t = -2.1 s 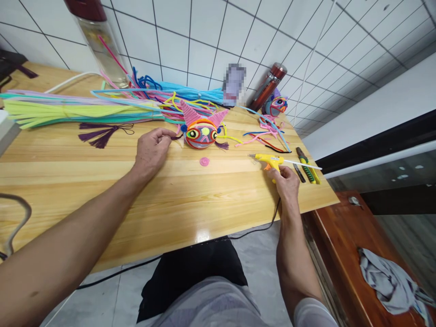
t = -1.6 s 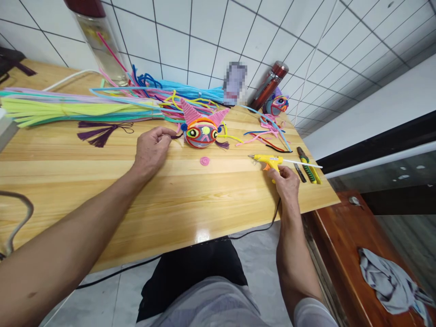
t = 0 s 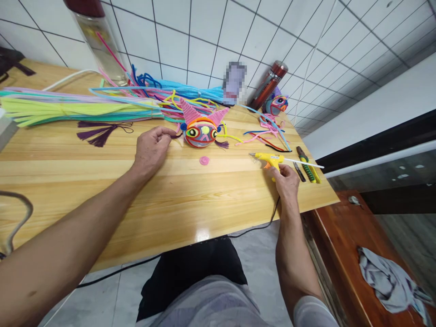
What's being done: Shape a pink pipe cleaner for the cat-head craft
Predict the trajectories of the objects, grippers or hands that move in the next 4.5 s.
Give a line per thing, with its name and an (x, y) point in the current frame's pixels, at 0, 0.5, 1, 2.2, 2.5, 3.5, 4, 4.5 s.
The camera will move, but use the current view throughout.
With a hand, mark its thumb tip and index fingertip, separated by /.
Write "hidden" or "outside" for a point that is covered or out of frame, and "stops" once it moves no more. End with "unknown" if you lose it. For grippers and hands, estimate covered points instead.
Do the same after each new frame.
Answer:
yellow hot glue gun: (271, 160) (272, 160) (272, 160) (271, 161) (271, 162) (294, 159) (280, 161) (270, 162)
right hand: (270, 166)/(272, 168) (270, 166)/(272, 168) (272, 167)/(273, 168) (270, 166)/(272, 168) (270, 166)/(272, 168) (290, 166)/(289, 170) (281, 166)/(281, 174) (267, 165)/(273, 170)

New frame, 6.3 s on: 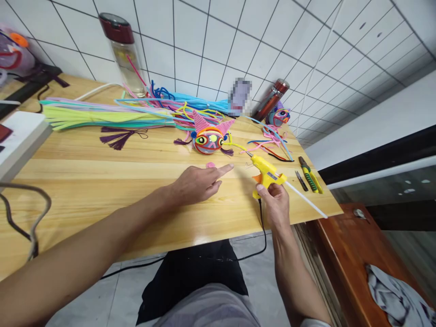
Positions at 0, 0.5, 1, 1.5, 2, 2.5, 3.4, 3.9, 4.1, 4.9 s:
yellow hot glue gun: (266, 172) (255, 175) (251, 176) (254, 174) (241, 181) (240, 180) (275, 163) (270, 164) (270, 164) (275, 164)
left hand: (216, 180)/(228, 166) (220, 188)/(233, 174) (224, 197)/(242, 179) (228, 188)/(234, 185) (231, 186)/(235, 188) (230, 183)/(231, 191) (221, 178)/(212, 182) stops
right hand: (256, 184)/(259, 181) (245, 189)/(250, 188) (240, 191)/(246, 189) (245, 189)/(247, 191) (231, 198)/(231, 195) (231, 196)/(230, 197) (272, 164)/(270, 174) (270, 168)/(273, 178) (268, 167)/(272, 178) (276, 170)/(273, 178)

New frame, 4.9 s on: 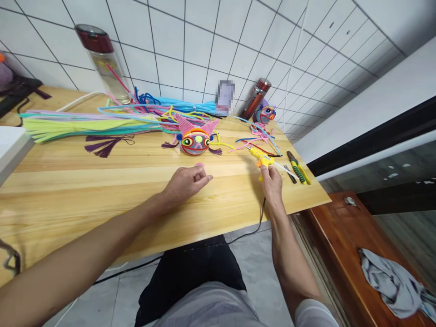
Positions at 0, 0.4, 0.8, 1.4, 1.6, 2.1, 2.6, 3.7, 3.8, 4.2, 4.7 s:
left hand: (209, 176)/(199, 184) (248, 171)/(236, 181) (252, 168)/(243, 176) (241, 169)/(233, 177) (230, 177)/(220, 185) (209, 181)/(196, 192) (211, 184)/(199, 193) (210, 177)/(194, 186) (209, 173)/(193, 183) (149, 114)/(143, 128) (148, 120)/(146, 136)
right hand: (263, 165)/(262, 173) (258, 173)/(258, 175) (258, 177)/(258, 178) (265, 171)/(263, 177) (270, 163)/(268, 169) (265, 164)/(267, 171) (262, 167)/(265, 170) (264, 165)/(264, 173) (263, 166)/(264, 173) (268, 165)/(266, 171) (261, 152)/(259, 155)

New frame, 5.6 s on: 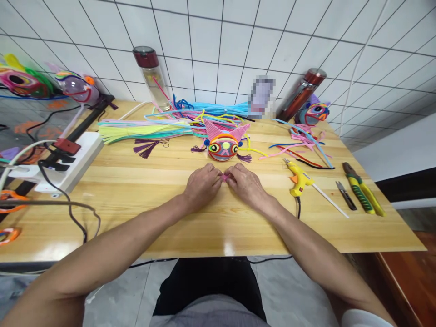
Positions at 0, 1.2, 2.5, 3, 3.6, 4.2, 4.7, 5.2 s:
left hand: (220, 177)/(220, 179) (225, 178)/(222, 179) (219, 173)/(218, 174) (220, 173)/(219, 171) (225, 181)/(224, 184) (225, 181)/(224, 186) stops
right hand: (228, 178)/(224, 177) (228, 183)/(228, 179) (243, 174)/(237, 177) (234, 181)/(233, 177) (234, 180)/(231, 180) stops

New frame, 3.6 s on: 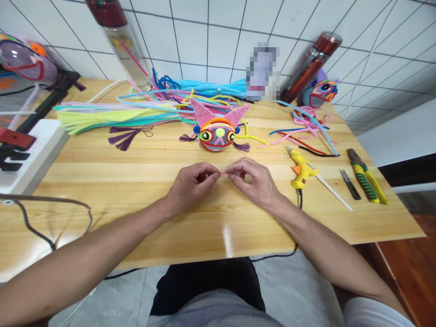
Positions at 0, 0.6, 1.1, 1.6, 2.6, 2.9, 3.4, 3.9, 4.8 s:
left hand: (219, 176)/(218, 179) (219, 176)/(218, 181) (219, 176)/(219, 181) (222, 179)/(222, 180) (220, 176)/(222, 171) (213, 175)/(221, 174) (210, 174)/(216, 175) (211, 172)/(216, 171) (222, 175)/(221, 174)
right hand: (231, 174)/(226, 174) (231, 173)/(226, 177) (227, 177)/(225, 175) (228, 175)/(225, 176) (233, 171)/(231, 173) (233, 171)/(226, 174) (232, 173)/(229, 177) (222, 181)/(224, 169) (229, 174)/(224, 172)

